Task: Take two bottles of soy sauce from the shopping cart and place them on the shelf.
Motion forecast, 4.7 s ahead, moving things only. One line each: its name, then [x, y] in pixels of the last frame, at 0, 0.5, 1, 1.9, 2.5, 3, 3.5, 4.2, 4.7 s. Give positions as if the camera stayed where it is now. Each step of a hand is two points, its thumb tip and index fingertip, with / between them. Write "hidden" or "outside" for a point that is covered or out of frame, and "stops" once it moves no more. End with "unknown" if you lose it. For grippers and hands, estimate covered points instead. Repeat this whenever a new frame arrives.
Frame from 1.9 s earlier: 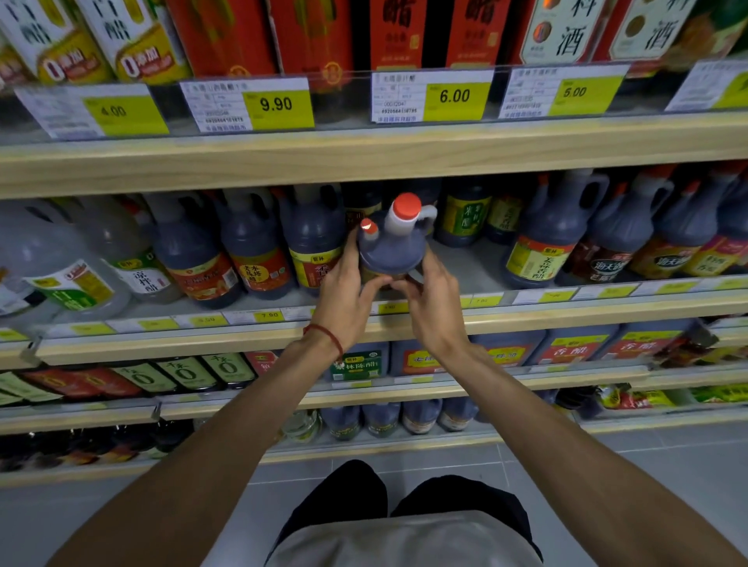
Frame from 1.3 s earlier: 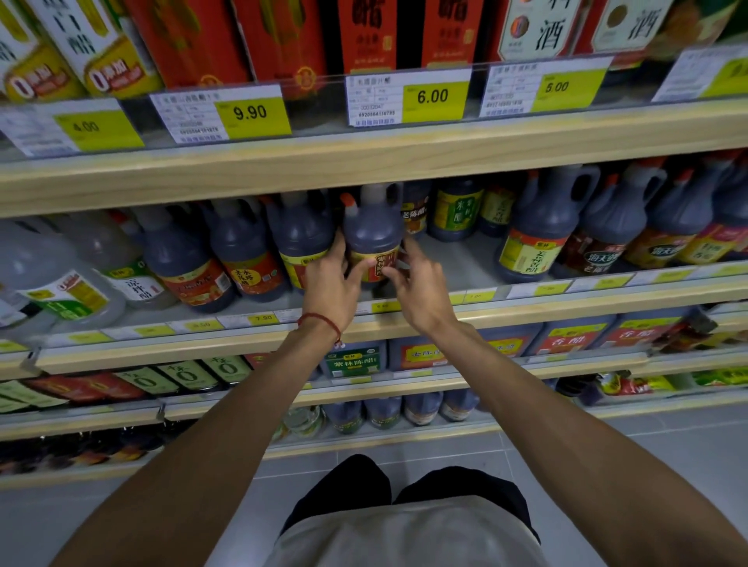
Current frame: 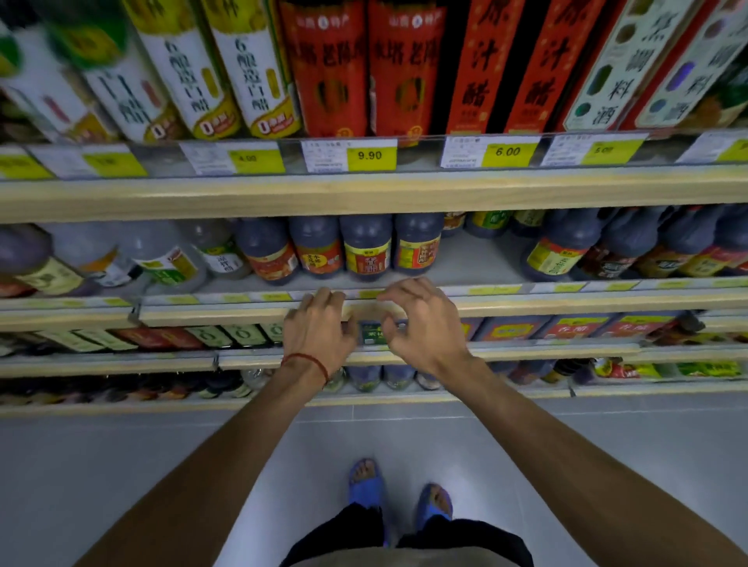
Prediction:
left hand: [352, 319]/[338, 305] [217, 409]/[187, 396] outside outside outside outside outside outside outside
right hand: [389, 318]/[383, 305] [237, 391]/[247, 354] outside outside outside outside outside outside outside

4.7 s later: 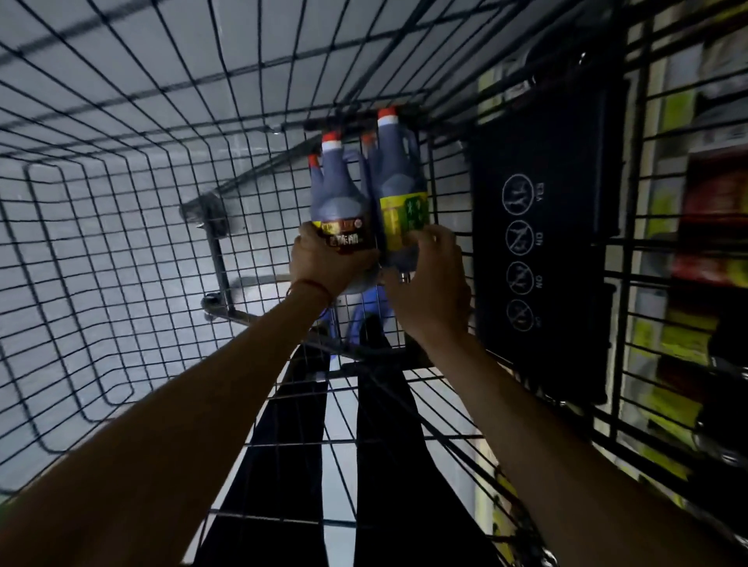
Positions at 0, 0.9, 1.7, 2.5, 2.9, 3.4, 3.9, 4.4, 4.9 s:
dark jug with brown label: [340, 213] [305, 216] [288, 247] outside hidden hidden outside outside outside
dark jug with green and yellow label: [401, 196] [382, 201] [386, 266] outside outside outside outside outside outside
left hand: [382, 254]/[323, 234] [337, 256]/[280, 233] [326, 297]/[270, 271] outside unknown
right hand: [390, 268]/[406, 238] [350, 254]/[404, 215] [356, 318]/[381, 300] outside unknown

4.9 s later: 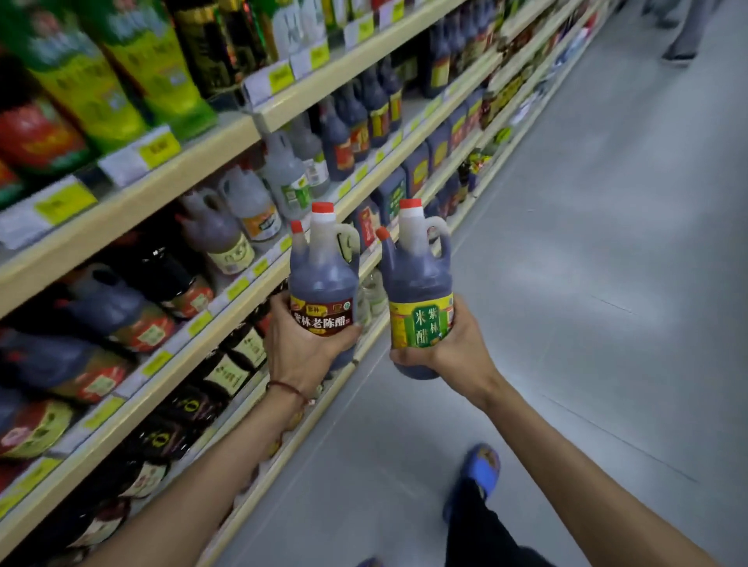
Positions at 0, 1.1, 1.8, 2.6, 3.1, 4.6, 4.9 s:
dark jug with brown label: [324, 292] [443, 79] [453, 75] [428, 66] [418, 74] stops
dark jug with green and yellow label: [418, 296] [489, 72] [476, 60] [467, 63] [462, 66] [453, 61] [444, 64]
left hand: [361, 327]/[304, 299] [462, 100]/[423, 95] [467, 90]/[436, 93] [435, 77]/[410, 73] [428, 85]/[402, 86] [464, 77]/[448, 68] [448, 75]/[433, 69]
right hand: [395, 358]/[425, 307] [475, 101]/[485, 88] [479, 90]/[475, 70] [464, 93]/[465, 68] [461, 95]/[460, 70] [460, 81]/[447, 58] [450, 80]/[444, 58]

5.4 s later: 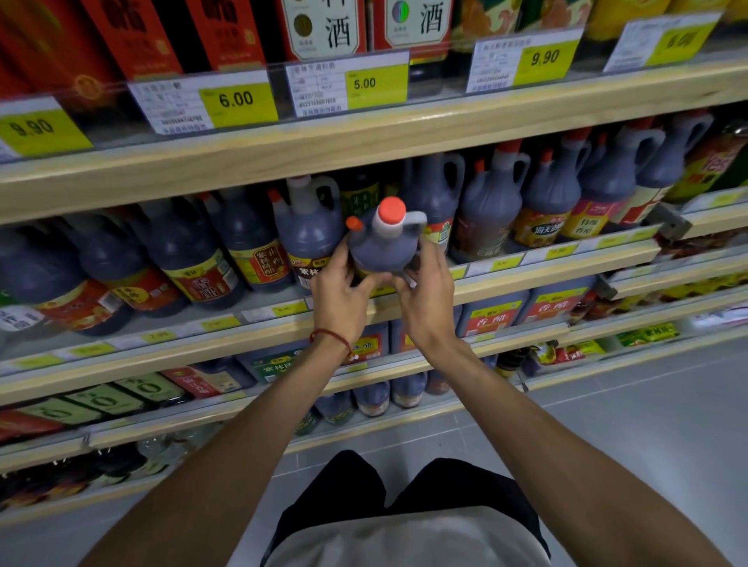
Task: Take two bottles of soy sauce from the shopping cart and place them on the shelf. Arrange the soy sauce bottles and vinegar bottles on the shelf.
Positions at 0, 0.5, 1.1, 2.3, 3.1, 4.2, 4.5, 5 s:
dark jug with green and yellow label: [385, 244] [378, 233] [368, 226] [370, 228] [370, 210] stops
dark jug with pale green and red label: [430, 208] [430, 208] [430, 208] [430, 208] [430, 208] [451, 212] stops
left hand: [384, 277]/[358, 237] [393, 261]/[368, 243] [383, 251]/[362, 243] [365, 258]/[348, 252] [375, 279]/[372, 265] [420, 229]/[412, 193] [418, 215]/[397, 191] [430, 219]/[409, 188]
right hand: [398, 280]/[408, 238] [389, 265]/[399, 225] [381, 261]/[388, 228] [405, 288]/[389, 241] [445, 272]/[440, 239] [453, 170]/[455, 174] [462, 174]/[462, 174] [471, 187]/[463, 167]

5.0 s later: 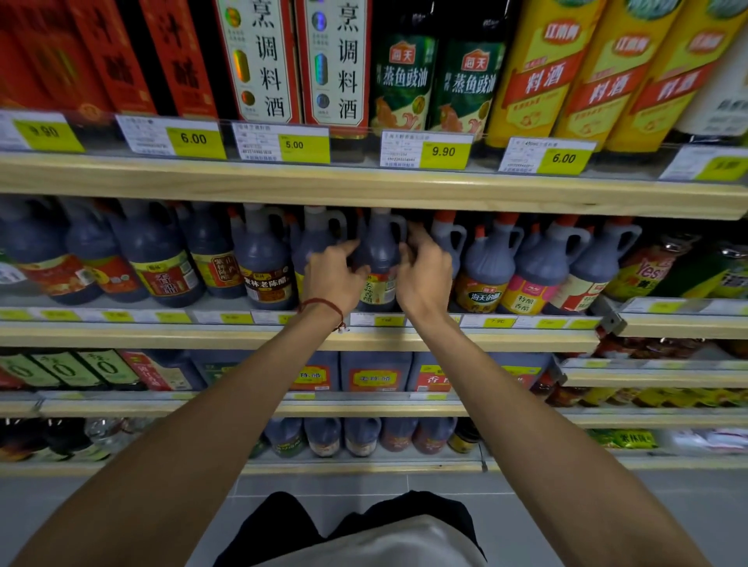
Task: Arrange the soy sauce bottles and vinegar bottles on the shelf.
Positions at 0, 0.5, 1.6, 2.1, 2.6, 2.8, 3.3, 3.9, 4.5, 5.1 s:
left hand: [367, 265]/[357, 237] [349, 267]/[355, 239] [363, 229]/[358, 217] [355, 228]/[356, 217] [345, 248]/[352, 232] [342, 263]/[348, 225] [241, 263]/[219, 241] [246, 222]/[244, 228] [241, 225]/[237, 235] [230, 224]/[232, 242]
right hand: [406, 246]/[404, 228] [404, 281]/[409, 250] [398, 236]/[400, 231] [405, 230]/[404, 225] [401, 237]/[401, 227] [388, 270]/[390, 254] [278, 277]/[288, 255] [266, 282]/[285, 252] [235, 275]/[270, 267] [235, 286]/[282, 270]

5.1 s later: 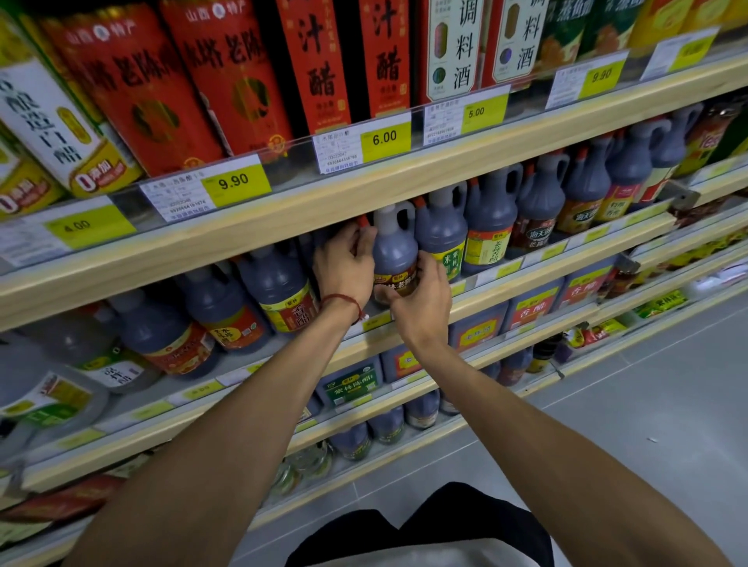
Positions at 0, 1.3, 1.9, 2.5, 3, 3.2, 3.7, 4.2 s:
dark jug with red and yellow label: [332, 264] [334, 269] [334, 268] [337, 270] [333, 272] [332, 271] [322, 278] [320, 283]
left hand: [368, 227]/[365, 246] [314, 249]/[303, 249] [317, 229]/[303, 227] [306, 235]/[300, 247] [306, 243]/[304, 245] [303, 237]/[301, 241] [285, 248]/[284, 259] [287, 256]/[281, 265]
right hand: [375, 289]/[411, 257] [356, 302]/[361, 283] [355, 302]/[363, 274] [349, 322]/[358, 274] [322, 315]/[350, 266] [320, 308]/[347, 266] [310, 312]/[342, 278] [301, 317]/[341, 284]

